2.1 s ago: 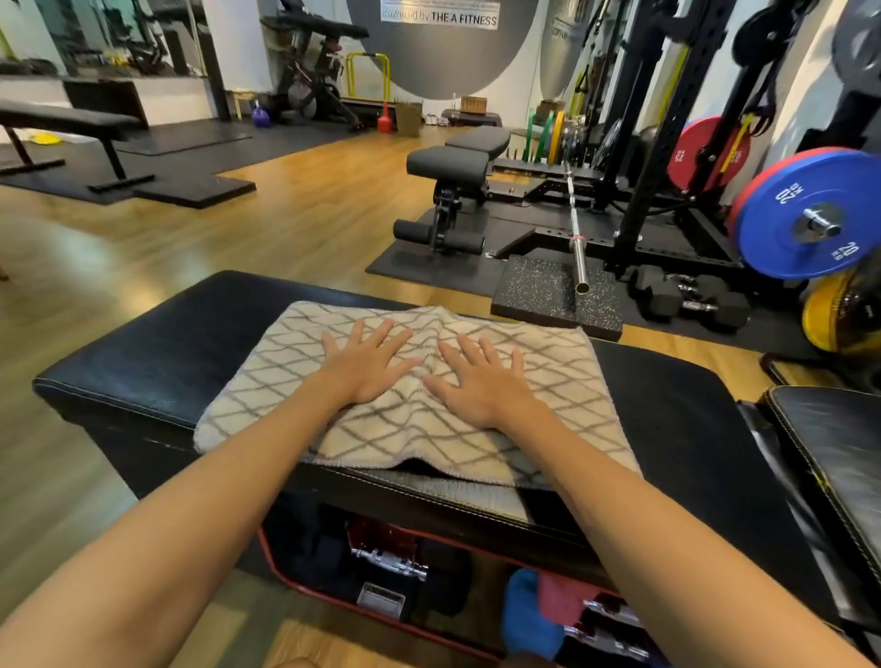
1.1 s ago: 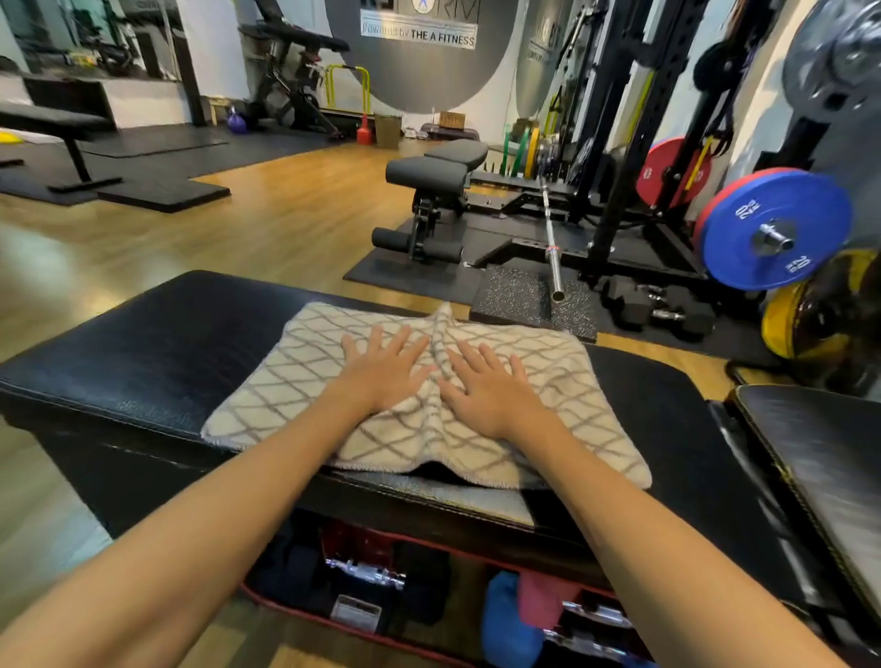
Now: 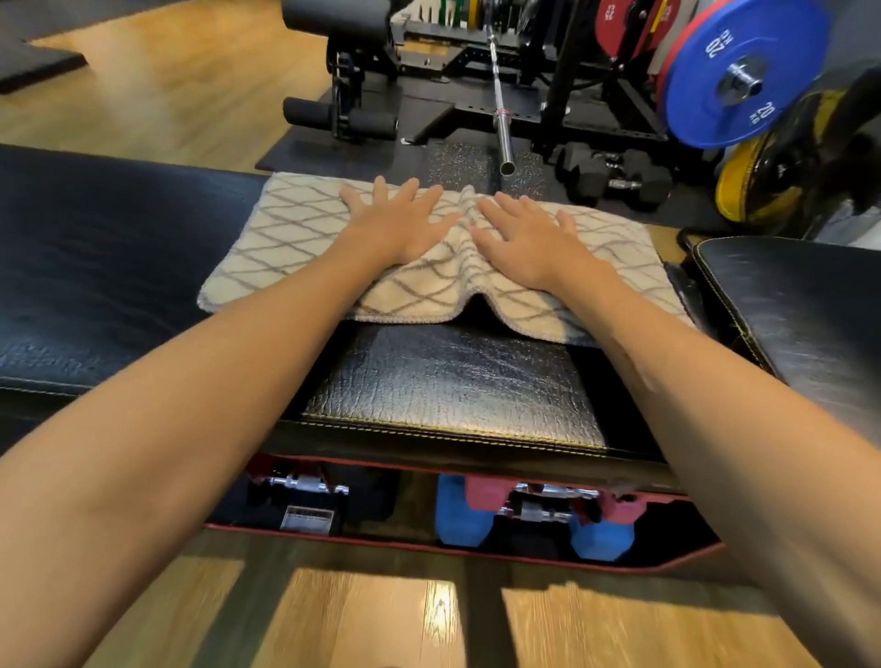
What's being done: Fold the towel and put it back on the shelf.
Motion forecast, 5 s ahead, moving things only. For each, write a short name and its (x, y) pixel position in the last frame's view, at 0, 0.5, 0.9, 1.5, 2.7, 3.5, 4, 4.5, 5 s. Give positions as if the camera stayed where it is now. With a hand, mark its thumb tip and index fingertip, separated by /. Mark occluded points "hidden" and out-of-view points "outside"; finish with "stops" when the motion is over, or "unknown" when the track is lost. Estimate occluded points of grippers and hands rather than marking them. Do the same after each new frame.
beige diamond-patterned towel: (461, 253) (458, 252) (507, 340) (534, 273) (375, 307) (94, 294) (43, 265) (24, 244) (15, 222)
left hand: (457, 214)/(436, 183) (458, 216)/(436, 188) (518, 297)/(493, 250) (539, 236)/(514, 202) (354, 264)/(331, 221) (26, 258)/(15, 222) outside outside outside
right hand: (469, 225)/(479, 196) (467, 228)/(478, 199) (532, 317)/(535, 270) (553, 246)/(560, 213) (368, 281)/(393, 236) (39, 272)/(83, 224) outside/(30, 197) outside/(1, 180) outside

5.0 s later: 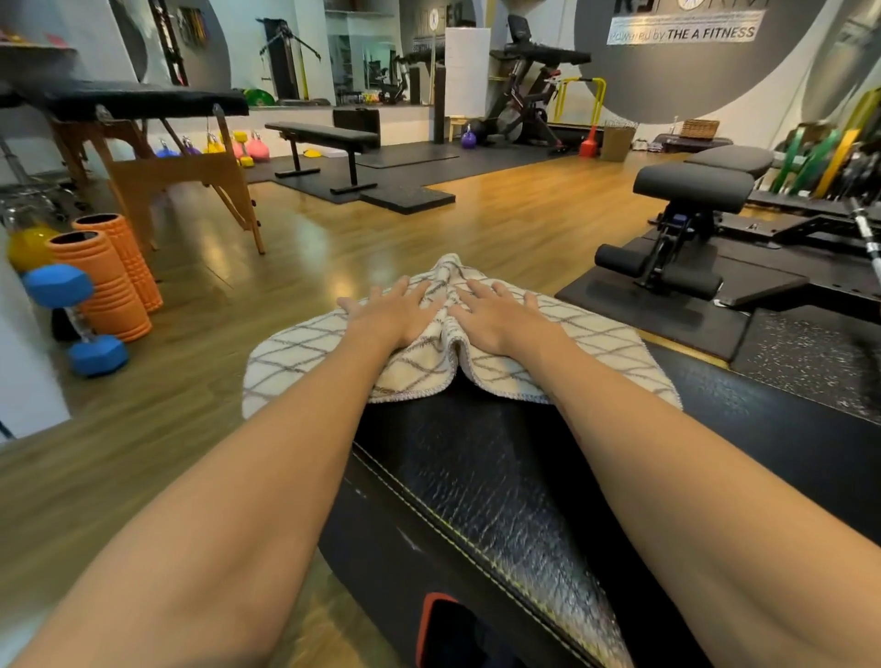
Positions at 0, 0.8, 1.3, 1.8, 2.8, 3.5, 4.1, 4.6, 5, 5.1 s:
beige diamond-patterned towel: (454, 337) (452, 359) (489, 469) (460, 390) (488, 393) outside (785, 592) (682, 454) (629, 382) (624, 374)
left hand: (446, 296)/(425, 280) (434, 312)/(416, 293) (464, 412)/(437, 370) (442, 343)/(399, 317) (474, 349)/(438, 320) (863, 620)/(732, 492) (779, 520)/(693, 437) (680, 393)/(623, 353) (636, 343)/(593, 308) (630, 340)/(589, 306)
right hand: (451, 302)/(456, 283) (452, 326)/(456, 298) (489, 431)/(487, 379) (445, 369)/(454, 329) (489, 373)/(489, 333) outside/(838, 555) (819, 578)/(776, 481) (692, 422)/(686, 377) (639, 356)/(642, 327) (634, 348)/(638, 320)

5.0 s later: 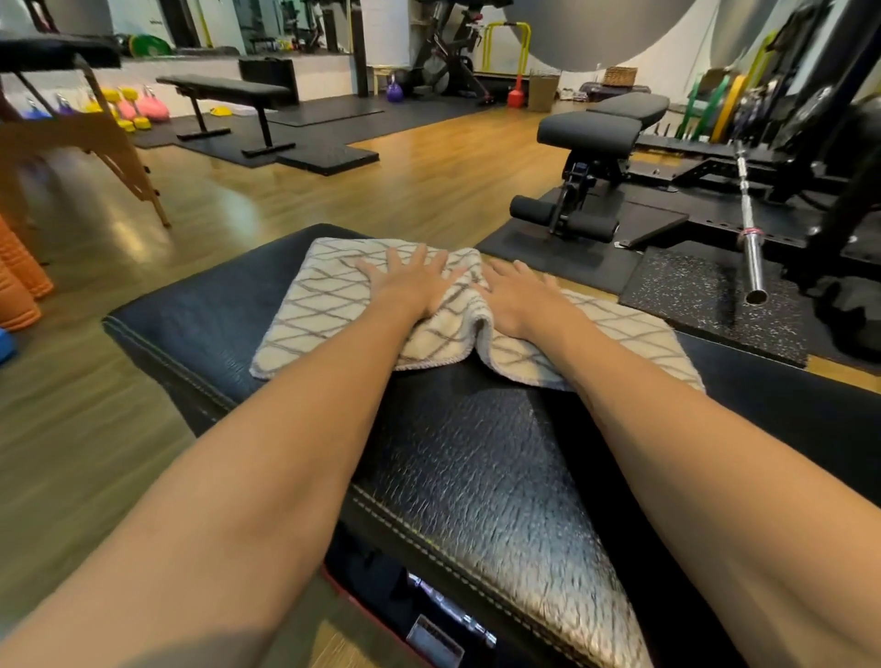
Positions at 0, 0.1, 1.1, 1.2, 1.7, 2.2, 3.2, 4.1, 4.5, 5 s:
beige diamond-patterned towel: (471, 309) (468, 302) (523, 428) (553, 450) (642, 491) (610, 415) (834, 547) (871, 577) outside (828, 548)
left hand: (469, 273)/(443, 247) (467, 271)/(441, 246) (513, 373)/(477, 324) (549, 393)/(503, 339) (642, 442)/(588, 373) (613, 374)/(571, 324) (825, 446)/(767, 390) outside unknown
right hand: (469, 283)/(480, 260) (466, 278)/(478, 254) (534, 413)/(543, 354) (573, 440)/(581, 372) (677, 479)/(672, 401) (629, 400)/(638, 349) outside outside outside outside

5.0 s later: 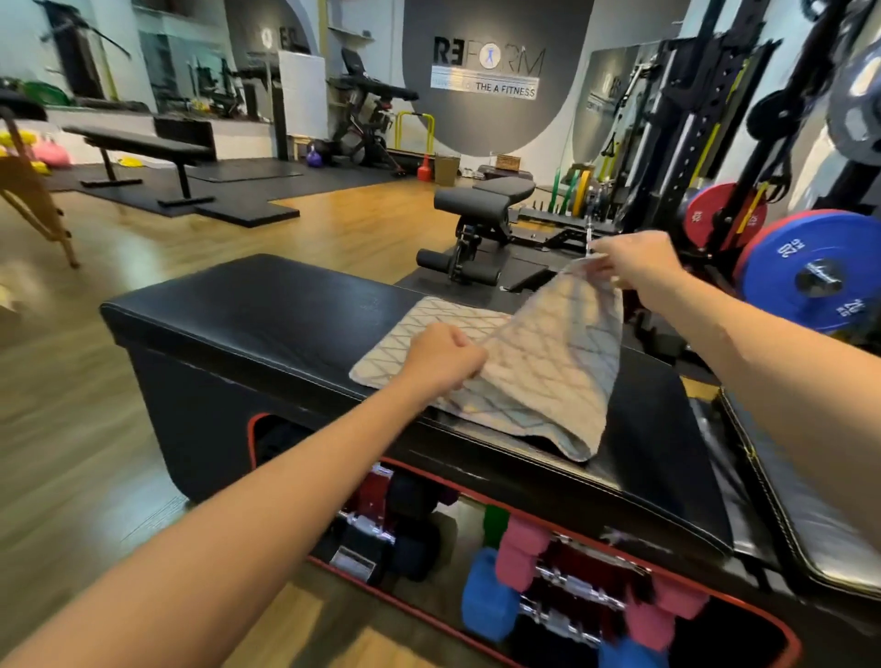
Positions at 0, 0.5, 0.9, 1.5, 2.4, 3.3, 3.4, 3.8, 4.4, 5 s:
beige diamond-patterned towel: (512, 365) (458, 357) (462, 360) (469, 355) (518, 336) (489, 343) (488, 344) (496, 344) (488, 327) (475, 349)
left hand: (475, 363)/(478, 367) (356, 354)/(357, 362) (364, 368)/(362, 373) (390, 359)/(376, 358) (465, 308)/(477, 306) (442, 293)/(410, 298) (443, 303)/(414, 302) (570, 398)/(556, 349) (501, 305)/(493, 316) (454, 316)/(454, 330)
right hand: (584, 247)/(589, 258) (426, 298)/(441, 266) (421, 320)/(429, 309) (505, 449)/(496, 382) (623, 282)/(613, 328) (553, 318)/(560, 321) (551, 317)/(566, 315) (551, 321)/(573, 332) (547, 259)/(540, 259) (480, 311)/(477, 306)

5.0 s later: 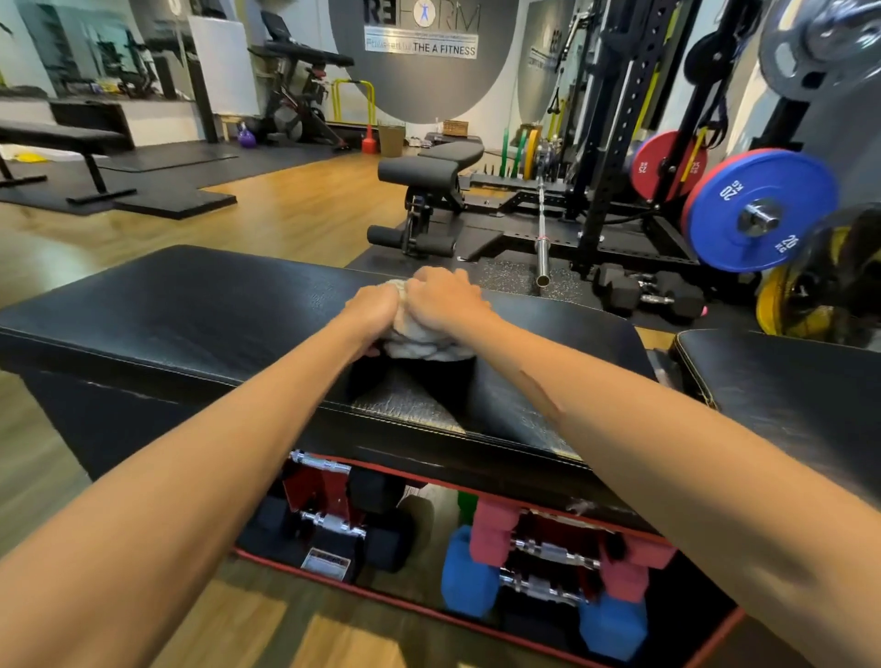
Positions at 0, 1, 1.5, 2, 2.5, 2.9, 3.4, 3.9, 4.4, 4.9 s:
beige diamond-patterned towel: (420, 325) (565, 334) (356, 323) (333, 330) (311, 312) (213, 5) hidden hidden hidden outside
left hand: (391, 291)/(395, 308) (553, 334)/(546, 337) (328, 333)/(313, 329) (320, 383)/(311, 317) (298, 354)/(295, 311) outside unknown
right hand: (419, 284)/(418, 278) (557, 359)/(550, 323) (341, 346)/(346, 316) (427, 349)/(371, 314) (329, 312)/(317, 287) outside unknown

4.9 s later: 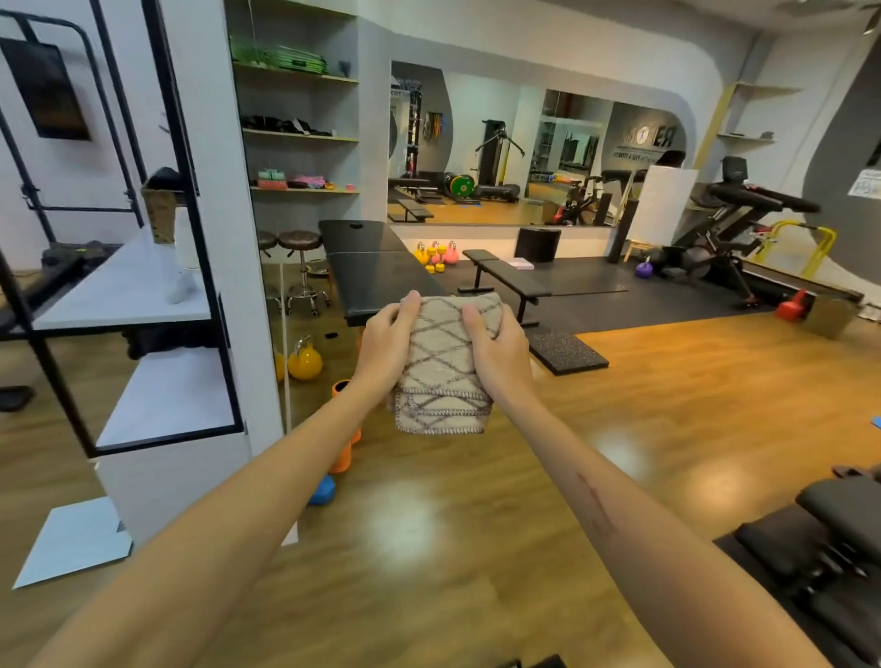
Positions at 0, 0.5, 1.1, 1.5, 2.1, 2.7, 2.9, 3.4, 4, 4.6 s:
beige diamond-patterned towel: (443, 364) (400, 272) (429, 229) (439, 203) (444, 189) (458, 178) (454, 177) (453, 170) (442, 164) (416, 159)
left hand: (420, 289)/(428, 308) (382, 221)/(386, 236) (413, 195)/(416, 201) (424, 174)/(426, 180) (432, 164)/(433, 172) (447, 158)/(448, 164) (443, 158)/(444, 164) (442, 158)/(443, 161) (434, 151)/(433, 154) (409, 146)/(409, 149)
right hand: (468, 305)/(473, 308) (423, 231)/(421, 244) (446, 197)/(442, 209) (452, 173)/(449, 184) (455, 165)/(451, 177) (468, 157)/(460, 166) (462, 158)/(455, 166) (458, 154)/(455, 159) (447, 151)/(440, 154) (420, 147)/(414, 150)

